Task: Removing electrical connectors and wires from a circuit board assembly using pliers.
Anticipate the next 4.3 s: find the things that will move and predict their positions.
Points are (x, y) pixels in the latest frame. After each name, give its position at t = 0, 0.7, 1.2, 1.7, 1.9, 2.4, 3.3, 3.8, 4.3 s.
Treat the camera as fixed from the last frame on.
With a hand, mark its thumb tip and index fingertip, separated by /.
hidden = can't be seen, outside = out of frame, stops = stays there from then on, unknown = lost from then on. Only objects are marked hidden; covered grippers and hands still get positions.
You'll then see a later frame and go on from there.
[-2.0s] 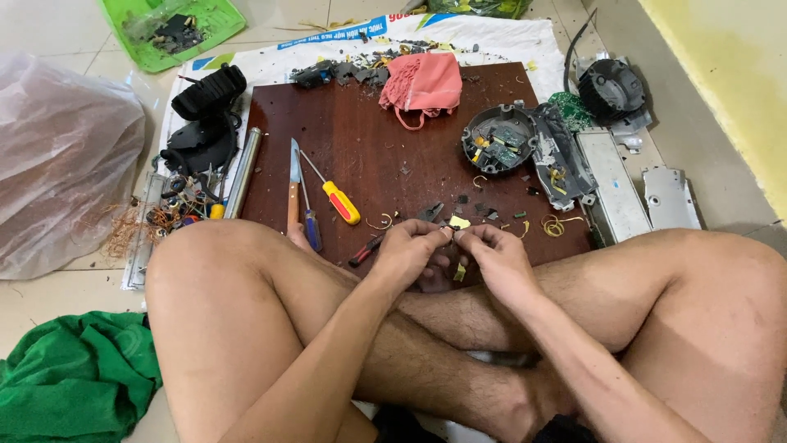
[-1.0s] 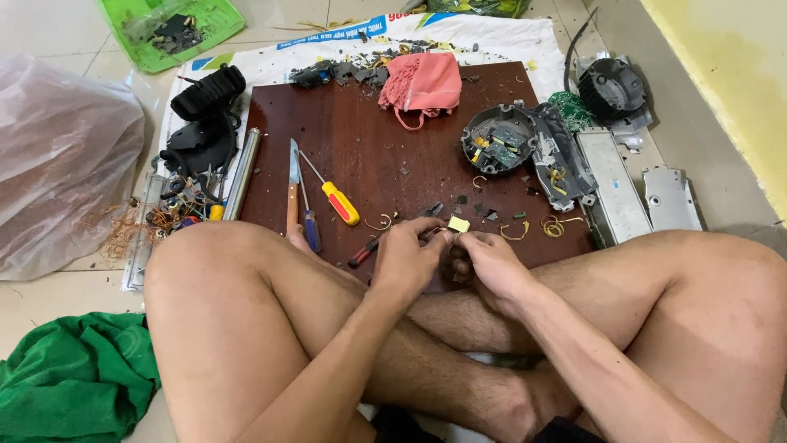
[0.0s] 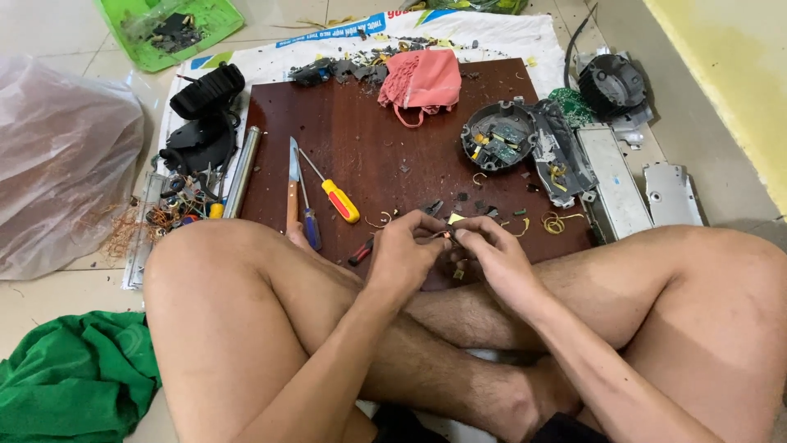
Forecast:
small copper-wound coil component: (448, 234) (450, 241) (452, 236) (460, 234) (461, 234) (463, 232) (463, 232) (464, 238) (468, 245)
left hand: (449, 247)/(445, 230) (442, 242)/(442, 243) (442, 234)/(436, 232) (449, 237)/(444, 232) (443, 233)/(444, 226) (452, 236)/(452, 226) (461, 235)/(445, 238) (466, 245)/(449, 239) (468, 252)/(457, 239)
right hand: (461, 233)/(455, 226) (454, 246)/(449, 236) (464, 234)/(453, 230) (469, 230)/(459, 223) (472, 232)/(462, 224) (471, 235)/(465, 228) (464, 238)/(468, 230) (464, 244)/(468, 245) (469, 248)/(470, 249)

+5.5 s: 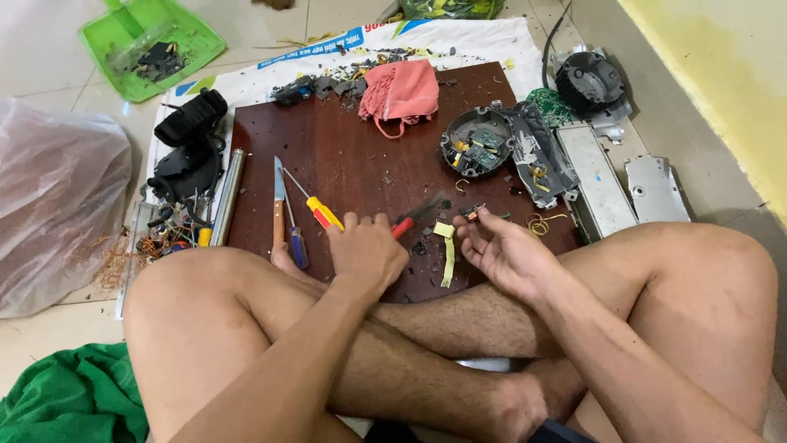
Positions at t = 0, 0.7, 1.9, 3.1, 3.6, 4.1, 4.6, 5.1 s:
small copper-wound coil component: (472, 215) (471, 217) (445, 178) (514, 201) (512, 193) (519, 207) (466, 191) (470, 223)
red and black pliers: (409, 223) (422, 238) (419, 223) (495, 224) (489, 219) (500, 224) (439, 222) (413, 235)
left hand: (383, 242)/(380, 231) (400, 271)/(413, 225) (420, 260)/(414, 233) (483, 250)/(468, 258) (480, 252)/(462, 250) (499, 259)/(470, 251) (442, 251)/(421, 245) (413, 250)/(403, 248)
right hand: (483, 209)/(481, 215) (477, 213)/(477, 217) (435, 266)/(443, 228) (438, 253)/(423, 255) (436, 262)/(431, 257) (438, 249)/(435, 245) (468, 226)/(459, 221) (472, 229)/(461, 221)

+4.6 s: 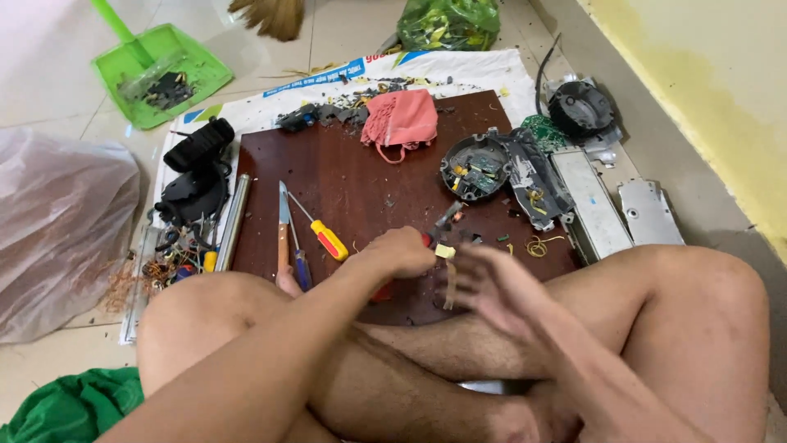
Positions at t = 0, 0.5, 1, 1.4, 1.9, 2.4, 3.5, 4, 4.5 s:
small copper-wound coil component: (456, 207) (460, 239) (445, 244) (432, 254) stops
red and black pliers: (429, 239) (400, 252) (333, 278) stops
left hand: (434, 266)/(414, 260) (406, 265)/(397, 263) (415, 240)/(421, 233) (422, 265)/(428, 256) (421, 269)/(418, 274) (425, 261)/(427, 256) (424, 271)/(425, 252) stops
right hand: (457, 241)/(450, 237) (462, 244)/(452, 237) (444, 256)/(438, 240) (432, 266)/(430, 247) (436, 261)/(428, 256) (430, 269)/(429, 245) (431, 263)/(429, 248) (432, 265)/(433, 250) (435, 264)/(436, 248)

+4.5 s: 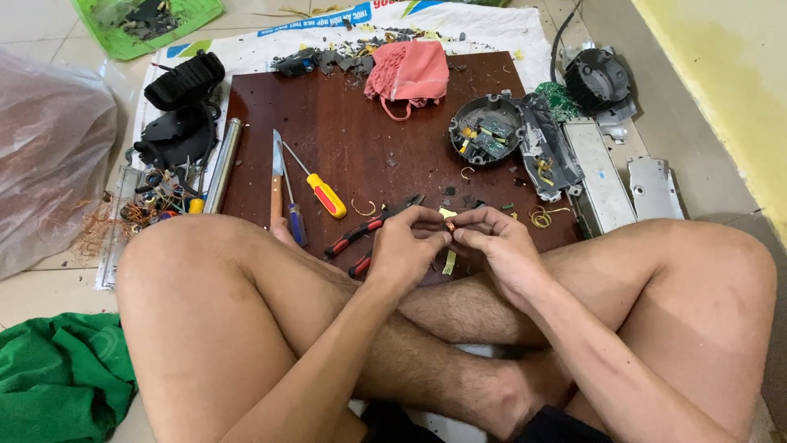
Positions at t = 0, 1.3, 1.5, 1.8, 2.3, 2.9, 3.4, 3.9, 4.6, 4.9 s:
small copper-wound coil component: (449, 226) (445, 229) (447, 228) (449, 226) (450, 225) (449, 231) (448, 228) (464, 219) (484, 204) (483, 201)
blue-handled screwdriver: (293, 207) (293, 207) (293, 207) (293, 207) (293, 207) (293, 207) (293, 207) (293, 207) (390, 182) (437, 238)
left hand: (447, 241)/(442, 221) (443, 241)/(440, 232) (444, 241)/(441, 232) (449, 241)/(447, 235) (446, 240)/(443, 233) (445, 237)/(445, 244) (443, 240)/(440, 229) (358, 203)/(354, 204) (393, 203)/(381, 186) (412, 257)/(429, 249)
right hand: (455, 233)/(455, 217) (453, 229)/(445, 214) (457, 228)/(448, 214) (459, 228)/(447, 217) (458, 229)/(451, 216) (451, 237)/(443, 228) (450, 230)/(449, 223) (469, 215)/(464, 214) (494, 201)/(483, 197) (495, 197)/(481, 191)

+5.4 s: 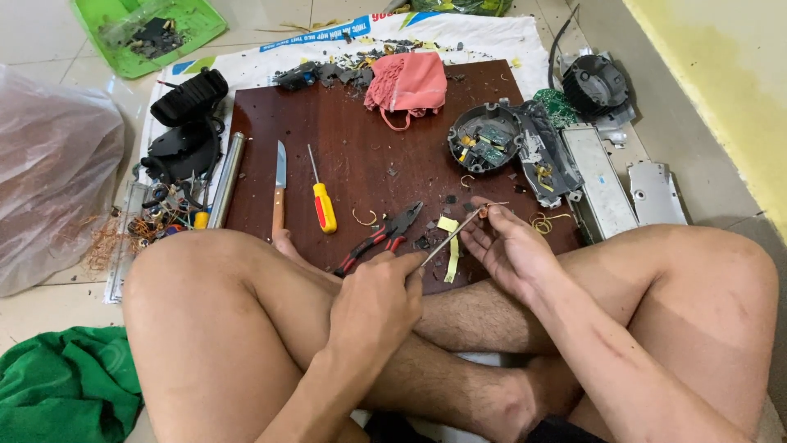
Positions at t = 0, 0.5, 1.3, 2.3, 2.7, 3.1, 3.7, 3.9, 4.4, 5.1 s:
small copper-wound coil component: (483, 212) (479, 216) (463, 225) (444, 235) stops
blue-handled screwdriver: (434, 252) (434, 256) (374, 193) (358, 209) stops
left hand: (414, 278)/(421, 261) (413, 286)/(415, 279) (375, 218)/(369, 208) (436, 237)/(438, 241) (432, 239)/(439, 231) (435, 240)/(442, 236) (433, 246)/(440, 237) (434, 252)/(435, 246) (435, 245)/(439, 249) (437, 244)/(439, 251)
right hand: (494, 207)/(476, 199) (486, 216)/(471, 210) (471, 220)/(462, 218) (452, 233)/(441, 235) (456, 231)/(451, 225) (454, 233)/(445, 234) (449, 234)/(448, 250) (448, 231)/(447, 253) (456, 232)/(444, 238) (460, 232)/(446, 233)

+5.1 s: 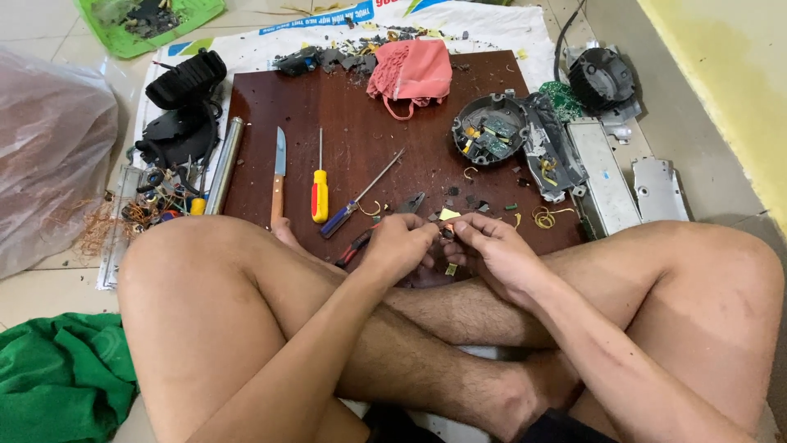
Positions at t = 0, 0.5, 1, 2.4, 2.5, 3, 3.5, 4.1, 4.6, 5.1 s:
left hand: (437, 235)/(438, 242) (436, 231)/(433, 238) (435, 234)/(436, 245) (441, 229)/(439, 226) (439, 228)/(439, 227) (441, 211)/(436, 223) (440, 230)/(443, 224) (442, 232)/(441, 235) (441, 237)/(442, 228) (437, 233)/(439, 227)
right hand: (460, 223)/(446, 224) (451, 234)/(442, 236) (457, 226)/(446, 215) (456, 234)/(454, 231) (459, 233)/(457, 229) (450, 229)/(447, 221) (455, 219)/(448, 223) (450, 230)/(448, 219) (459, 220)/(455, 217) (459, 227)/(458, 213)

